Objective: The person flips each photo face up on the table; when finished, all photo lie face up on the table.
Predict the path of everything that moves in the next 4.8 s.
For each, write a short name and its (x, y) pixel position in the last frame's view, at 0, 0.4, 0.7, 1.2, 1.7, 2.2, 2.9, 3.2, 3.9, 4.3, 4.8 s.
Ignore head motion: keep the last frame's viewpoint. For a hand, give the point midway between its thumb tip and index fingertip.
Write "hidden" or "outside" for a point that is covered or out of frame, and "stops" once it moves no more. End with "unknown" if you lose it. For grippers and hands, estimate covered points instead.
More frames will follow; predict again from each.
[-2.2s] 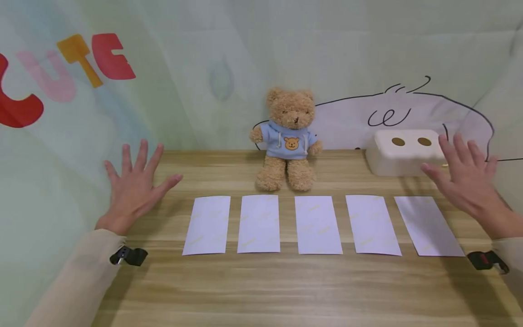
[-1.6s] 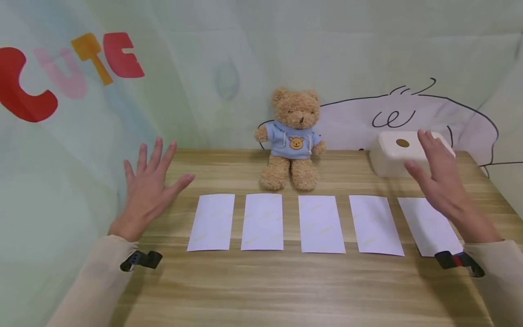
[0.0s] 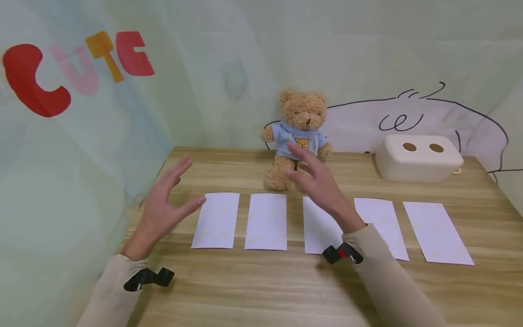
red autumn forest photo: (217, 220) (217, 220) (217, 220) (217, 220) (217, 220) (217, 220) (217, 220) (216, 220) (219, 212) stops
left hand: (190, 180) (193, 189) (198, 200) (205, 214) (204, 222) (205, 230) (206, 229) (206, 232) (202, 228) stops
right hand: (277, 157) (253, 170) (242, 176) (230, 187) (223, 199) (223, 203) (222, 207) (222, 207) (226, 202) (228, 207) (226, 212)

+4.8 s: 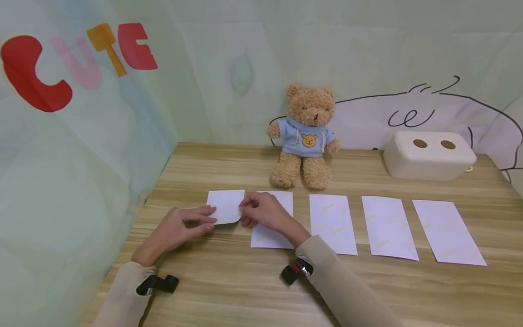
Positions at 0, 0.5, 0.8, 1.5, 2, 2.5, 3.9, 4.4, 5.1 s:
left hand: (206, 223) (210, 227) (210, 218) (210, 208) (210, 206) (205, 203) (197, 202) (190, 199) (189, 198)
right hand: (231, 210) (229, 211) (228, 210) (224, 198) (217, 201) (211, 204) (214, 202) (224, 195) (225, 196)

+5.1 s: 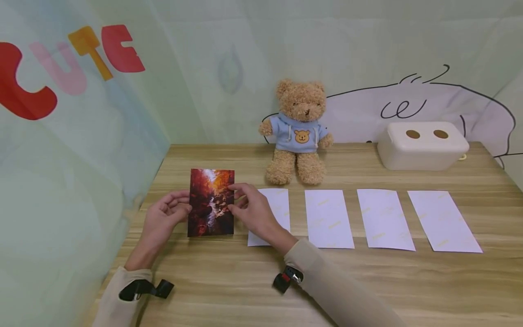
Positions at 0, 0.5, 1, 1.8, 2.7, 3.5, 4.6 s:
red autumn forest photo: (212, 203) (211, 207) (212, 212) (212, 213) stops
left hand: (183, 200) (183, 201) (186, 207) (188, 208) (188, 210) (189, 206) (235, 207)
right hand: (220, 197) (218, 202) (219, 206) (220, 211) (220, 212) (219, 211) (250, 202)

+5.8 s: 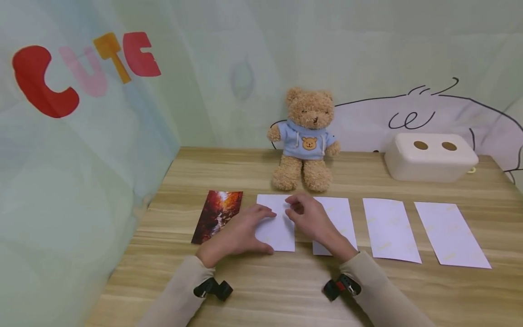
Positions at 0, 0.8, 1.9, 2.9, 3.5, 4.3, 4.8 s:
left hand: (265, 231) (265, 233) (262, 226) (264, 231) (265, 213) (261, 201) (259, 202)
right hand: (277, 206) (276, 206) (282, 206) (278, 210) (277, 201) (265, 202) (263, 204)

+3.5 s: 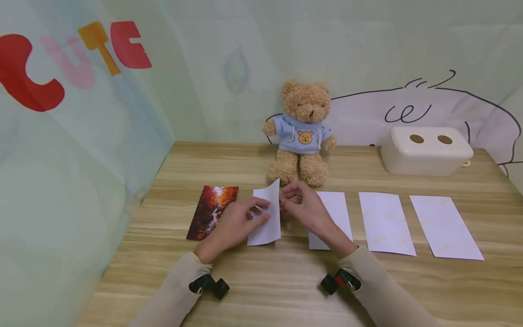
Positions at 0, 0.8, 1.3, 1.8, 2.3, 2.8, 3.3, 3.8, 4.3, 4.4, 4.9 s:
blue sunset photo: (265, 214) (270, 215) (270, 212) (267, 206) (263, 203) (263, 203) (263, 204) (263, 210) (265, 215) stops
left hand: (260, 209) (257, 197) (255, 198) (243, 195) (236, 193) (235, 191) (235, 190) (238, 197) (240, 204) stops
right hand: (273, 197) (261, 198) (258, 200) (265, 195) (270, 195) (270, 195) (270, 196) (269, 199) (268, 204) stops

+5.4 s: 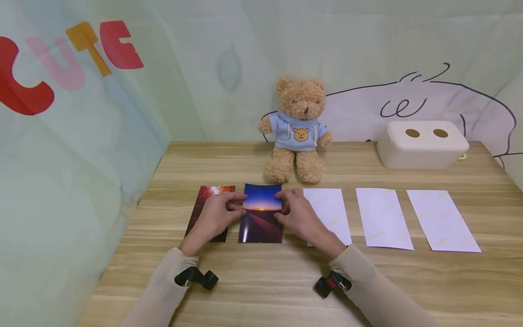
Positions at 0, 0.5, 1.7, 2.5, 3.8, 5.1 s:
left hand: (236, 204) (237, 206) (266, 203) (305, 217) (312, 229) (309, 226)
right hand: (266, 205) (265, 206) (297, 193) (322, 195) (326, 198) (331, 200)

